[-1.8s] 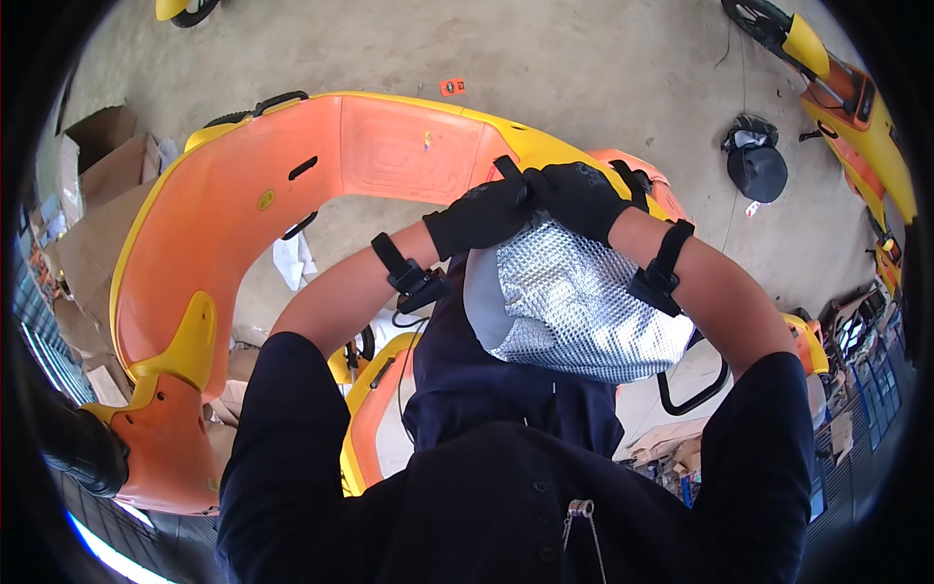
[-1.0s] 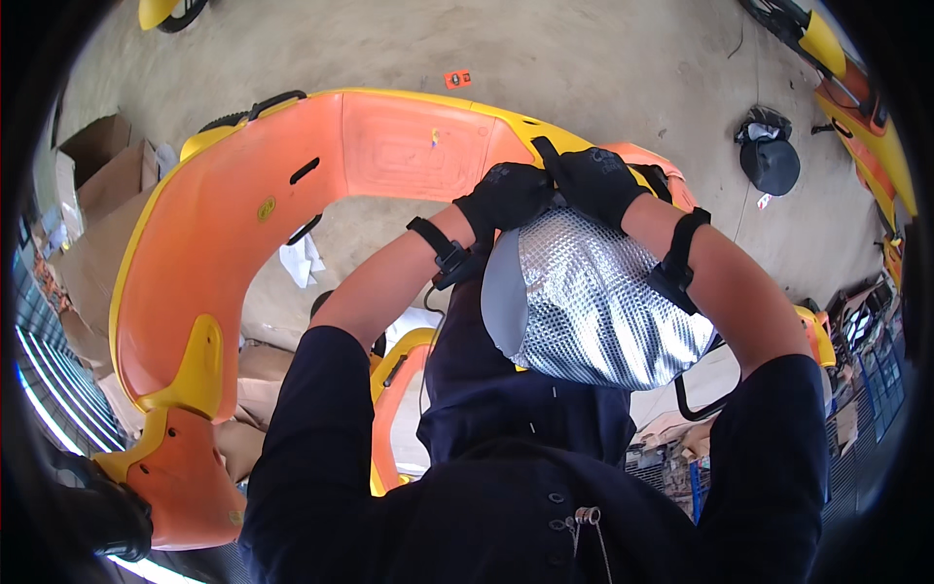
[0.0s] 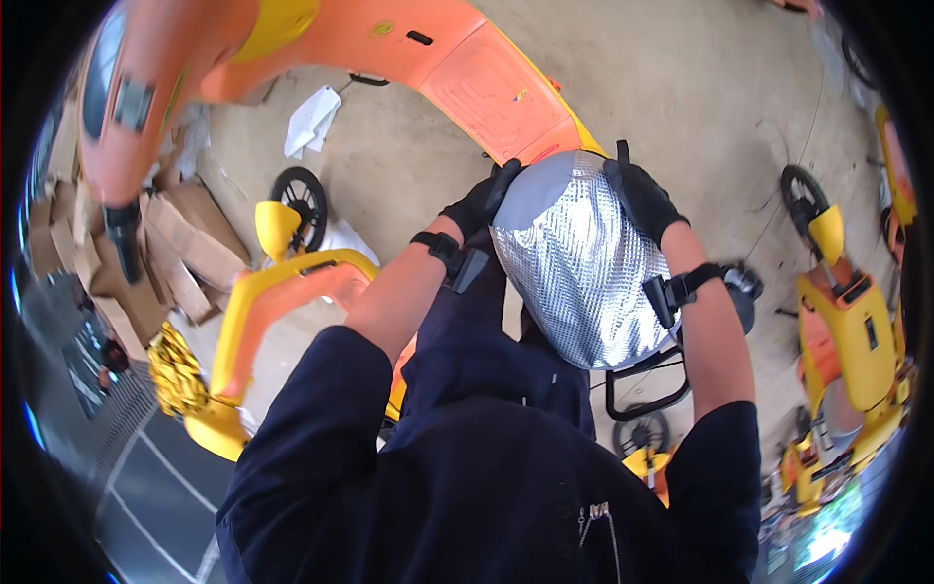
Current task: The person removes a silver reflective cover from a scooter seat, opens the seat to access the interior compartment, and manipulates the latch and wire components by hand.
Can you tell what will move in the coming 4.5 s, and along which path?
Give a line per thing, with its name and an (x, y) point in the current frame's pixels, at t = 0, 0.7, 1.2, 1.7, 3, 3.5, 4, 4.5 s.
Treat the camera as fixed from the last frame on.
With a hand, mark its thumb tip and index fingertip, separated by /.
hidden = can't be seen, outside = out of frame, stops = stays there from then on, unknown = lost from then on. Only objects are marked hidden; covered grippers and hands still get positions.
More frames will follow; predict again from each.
scooter seat with silver and grey cover: (581, 263) (608, 256) (601, 251) (586, 243) (549, 145) (583, 129) (572, 105) (505, 100)
left hand: (521, 163)/(541, 176) (514, 221)/(530, 216) (516, 245)/(531, 245) (505, 249)/(531, 258) (516, 215)/(508, 214) (512, 224)/(515, 219) (489, 230)/(489, 225) (466, 212)/(468, 199)
right hand: (612, 174)/(616, 167) (696, 213)/(687, 212) (761, 325)/(753, 315) (673, 259)/(663, 272) (669, 37)/(617, 56) (542, 202)/(525, 209) (520, 212)/(522, 220) (527, 199)/(539, 196)

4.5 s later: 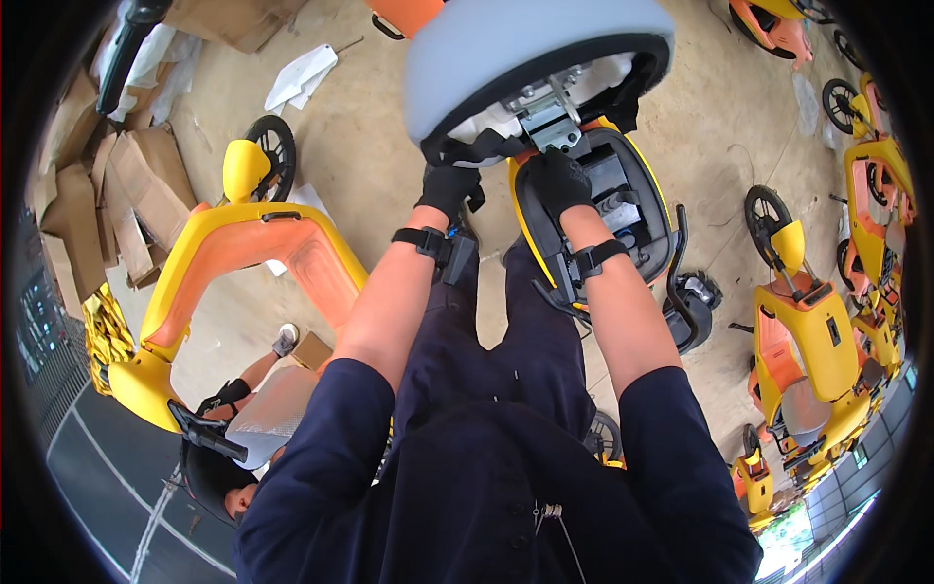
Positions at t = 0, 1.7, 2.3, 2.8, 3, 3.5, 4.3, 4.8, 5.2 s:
scooter seat with silver and grey cover: (537, 66) (603, 219) (598, 229) (588, 230) (593, 229) (606, 228) (611, 229) (606, 229) (617, 235)
left hand: (473, 163)/(477, 152) (533, 198)/(528, 174) (542, 177)/(544, 184) (522, 203)/(534, 192) (530, 198)/(540, 200) (539, 200)/(547, 206) (548, 197)/(552, 195) (533, 187)/(548, 190) (554, 196)/(558, 202)
right hand: (539, 156)/(547, 160) (513, 315)/(488, 318) (531, 135)/(526, 128) (530, 151)/(532, 150) (537, 154)/(537, 154) (539, 164)/(539, 171) (540, 172)/(537, 173) (535, 175)/(536, 174) (533, 181)/(543, 182)

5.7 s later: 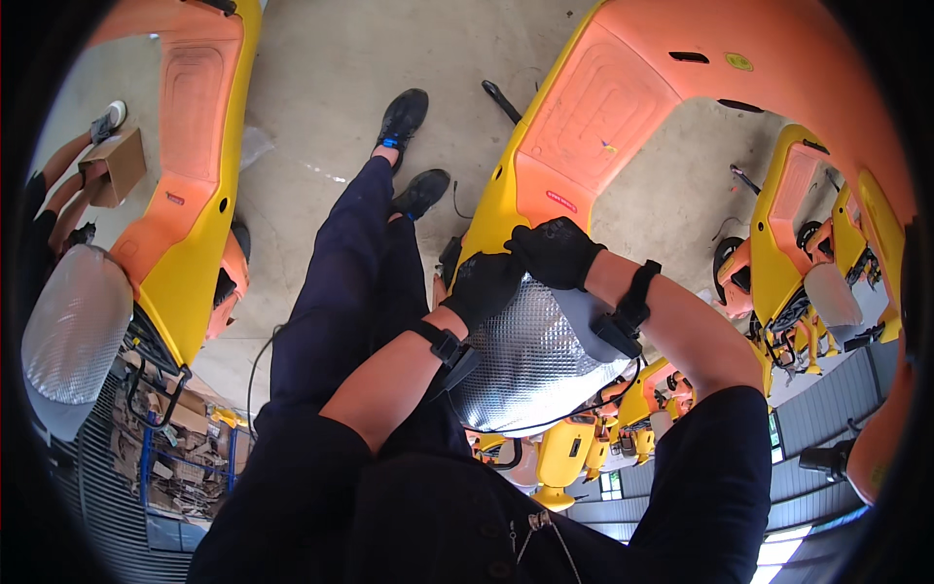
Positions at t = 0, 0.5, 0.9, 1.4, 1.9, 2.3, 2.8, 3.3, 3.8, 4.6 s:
scooter seat with silver and grey cover: (537, 350) (535, 348) (534, 340) (517, 324) (525, 334) (530, 332) (514, 319) (507, 318) (569, 287) (644, 172)
left hand: (517, 268)/(517, 262) (485, 260)/(482, 250) (537, 279)/(540, 250) (518, 248)/(514, 223) (515, 301)/(534, 235) (580, 266)/(561, 228) (580, 318)/(614, 294) (543, 287)/(559, 255) (491, 298)/(516, 273) (484, 251)/(490, 215)
right hand: (514, 252)/(523, 246) (542, 205)/(549, 191) (614, 355)/(619, 341) (478, 446)/(499, 431) (351, 427)/(346, 425) (525, 395)/(540, 395) (499, 366)/(514, 372) (514, 404)/(504, 373) (621, 475)/(621, 444) (548, 401)/(535, 399)

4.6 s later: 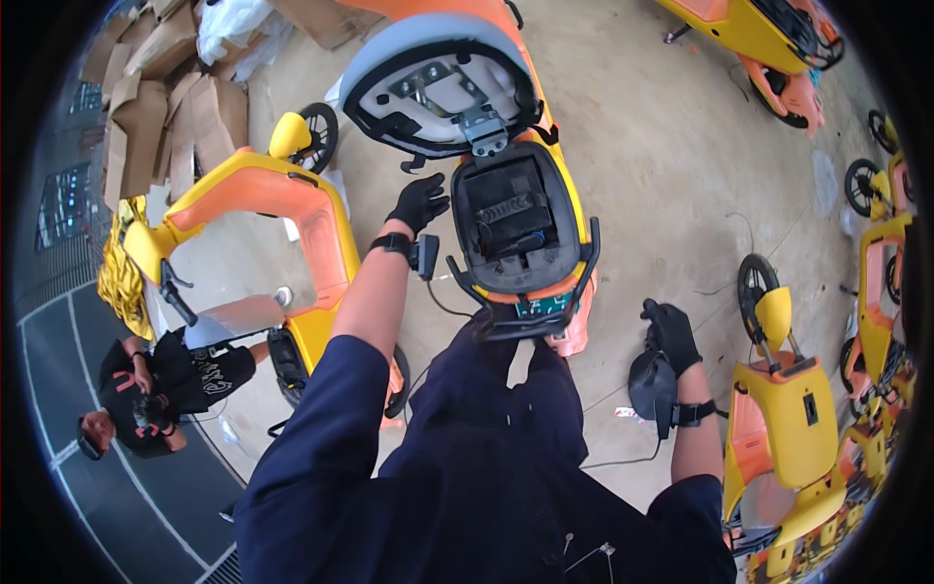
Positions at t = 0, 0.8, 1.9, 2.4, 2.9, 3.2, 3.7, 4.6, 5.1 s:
scooter seat with silver and grey cover: (438, 88) (455, 94) (444, 95) (422, 104) (408, 113) (427, 95) (448, 87) stops
left hand: (435, 186)/(437, 175) (448, 173)/(452, 178) (459, 164)/(463, 166) (524, 154)/(517, 140) (457, 171)/(456, 167) (405, 144)/(370, 144) (392, 135)/(389, 143) (402, 132)/(397, 148) (408, 137)/(403, 158)
right hand: (646, 298)/(642, 316) (543, 146)/(548, 142) (522, 149)/(524, 152) (551, 199)/(550, 191) (630, 205)/(630, 198) (553, 127)/(566, 94) (518, 67)/(532, 58) (526, 74)/(536, 47) (526, 72)/(534, 56)

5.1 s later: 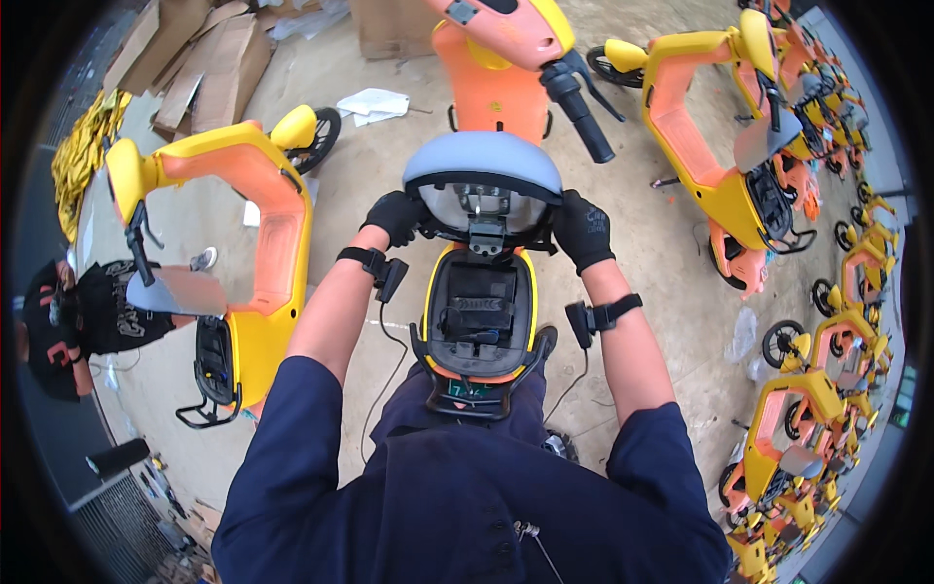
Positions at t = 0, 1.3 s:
right hand: (553, 213)/(565, 201) (529, 249)/(532, 238)

